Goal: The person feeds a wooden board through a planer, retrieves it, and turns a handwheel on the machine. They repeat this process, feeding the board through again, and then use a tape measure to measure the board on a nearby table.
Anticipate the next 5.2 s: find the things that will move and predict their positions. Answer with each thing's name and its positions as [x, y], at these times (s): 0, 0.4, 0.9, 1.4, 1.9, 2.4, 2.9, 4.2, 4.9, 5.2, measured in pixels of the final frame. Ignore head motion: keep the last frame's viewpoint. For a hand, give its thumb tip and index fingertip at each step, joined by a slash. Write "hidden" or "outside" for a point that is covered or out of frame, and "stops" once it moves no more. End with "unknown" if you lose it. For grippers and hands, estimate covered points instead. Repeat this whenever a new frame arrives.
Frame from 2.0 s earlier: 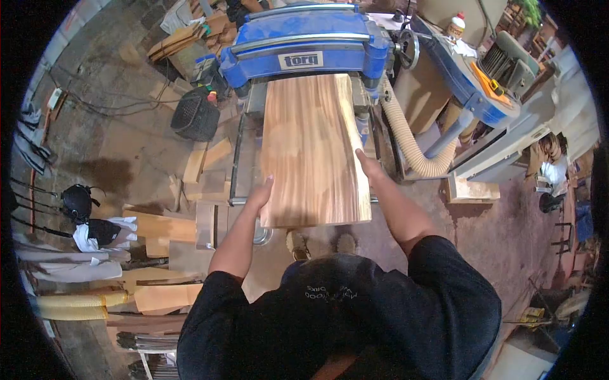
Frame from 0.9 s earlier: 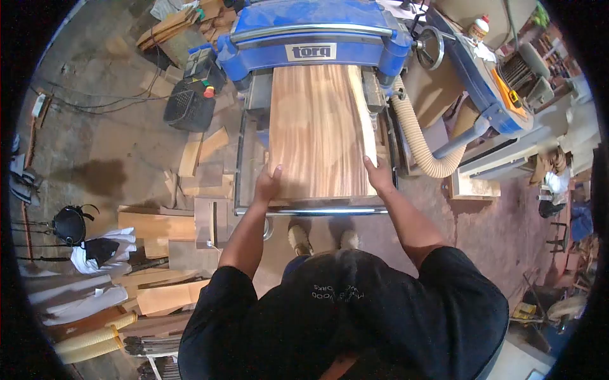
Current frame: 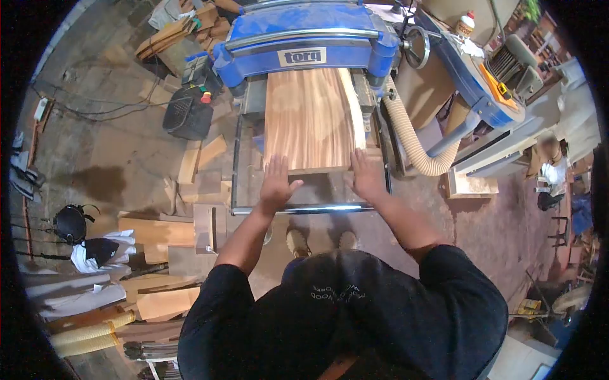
live-edge wooden board with striped grain: [313, 118] [311, 113] [308, 108] [303, 104] [338, 94] stops
left hand: [300, 181]/[286, 157] [299, 178]/[284, 151] [298, 168]/[288, 142] [291, 161]/[284, 137] [313, 199]/[297, 183] [344, 212]/[322, 203] unknown
right hand: [350, 176]/[357, 153] [350, 185]/[355, 155] [348, 175]/[352, 143] [353, 193]/[363, 168] [378, 200]/[376, 184] [385, 209]/[383, 199] [388, 221]/[384, 204] [391, 223]/[379, 205] [383, 221]/[374, 201] unknown

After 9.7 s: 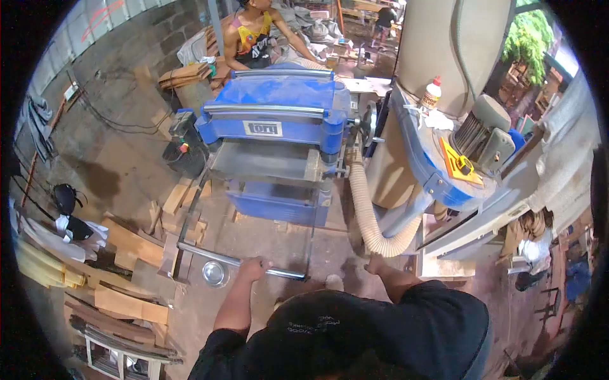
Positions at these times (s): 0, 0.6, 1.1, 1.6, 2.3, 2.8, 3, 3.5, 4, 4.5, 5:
left hand: [271, 264]/[264, 262] [267, 269]/[263, 266] [271, 268]/[266, 263] [274, 262]/[266, 260] [271, 264]/[266, 262] [274, 263]/[267, 262] [274, 263]/[266, 262] [273, 264]/[265, 263] [257, 262]/[259, 260] [238, 257]/[241, 256] [237, 246]/[238, 246]
right hand: [363, 265]/[371, 253] [340, 276]/[351, 261] [344, 258]/[353, 244] [357, 243]/[362, 231] [355, 242]/[362, 231] [352, 248]/[360, 236] [351, 244]/[357, 232] [333, 229]/[339, 220] [304, 224]/[315, 215] [292, 222]/[305, 213] [296, 209]/[306, 200]

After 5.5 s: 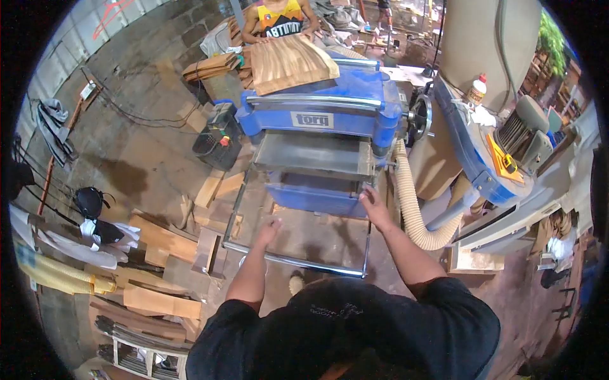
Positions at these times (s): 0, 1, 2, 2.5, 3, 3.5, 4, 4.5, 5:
live-edge wooden board with striped grain: [290, 64] [251, 98] [274, 212] [295, 201] [299, 193] [301, 186] [300, 181] [302, 176] [304, 170]
left hand: [280, 220]/[278, 223] [232, 121]/[233, 117] [233, 247]/[239, 253] [257, 233]/[246, 236] [259, 224]/[260, 224] [264, 206]/[263, 208] [269, 203]/[261, 194] [276, 227]/[268, 206] [279, 219]/[269, 196]
right hand: [361, 196]/[367, 187] [338, 109]/[348, 113] [325, 215]/[325, 223] [341, 204]/[343, 213] [332, 229]/[339, 235] [335, 205]/[345, 215] [333, 207]/[346, 199] [323, 243]/[336, 219] [327, 234]/[337, 207]

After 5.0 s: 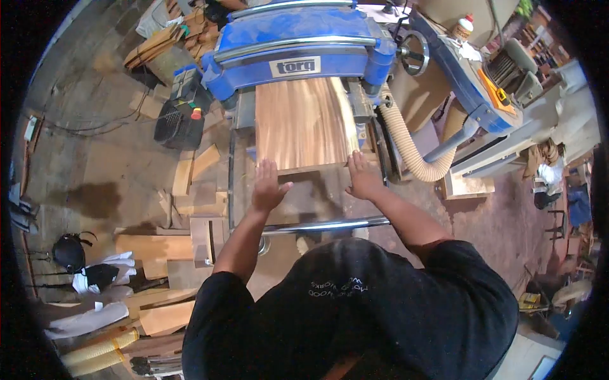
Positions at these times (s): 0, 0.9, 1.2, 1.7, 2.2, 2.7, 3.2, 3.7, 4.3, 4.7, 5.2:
live-edge wooden board with striped grain: [304, 123] [303, 115] [305, 111] [307, 103] [307, 103] [307, 103] [307, 103] [307, 103] hidden hidden hidden
hand saw with steel blade and dark handle: hidden hidden hidden hidden hidden hidden [463, 365] [463, 365] [463, 365] outside outside
left hand: [290, 185]/[272, 162] [288, 167]/[272, 142] [285, 162]/[274, 136] [293, 183]/[283, 162] [323, 214]/[312, 211] [352, 257]/[334, 257] [371, 323]/[351, 327] [415, 336]/[398, 346] [496, 350]/[493, 355] [502, 352]/[499, 357] [486, 356]/[483, 360]
right hand: [347, 188]/[352, 156] [339, 182]/[348, 155] [342, 198]/[353, 171] [359, 194]/[368, 166] [376, 204]/[373, 191] [379, 206]/[369, 192] [372, 232]/[363, 221] [405, 292]/[389, 289] [492, 344]/[485, 352] [475, 379]/outside [476, 376]/outside

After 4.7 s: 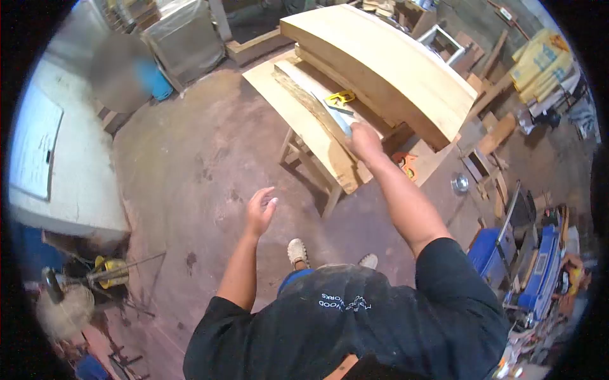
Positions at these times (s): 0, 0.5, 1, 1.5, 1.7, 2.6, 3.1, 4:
hand saw with steel blade and dark handle: [344, 123] [357, 133] [368, 139] [376, 140] [376, 140] hidden hidden hidden
left hand: [277, 200]/[276, 189] [260, 186]/[259, 176] [264, 202]/[260, 198] [367, 233]/[366, 223] [432, 246]/[430, 235] [508, 218]/[513, 214] [507, 223]/[506, 220] [508, 227]/[505, 222]
right hand: [348, 137]/[355, 127] [371, 144]/[372, 133] [390, 161]/[399, 141] [460, 256]/[473, 252] [474, 271]/[482, 270] [510, 275]/[512, 281] [520, 307]/[521, 316] [510, 324]/[513, 329]

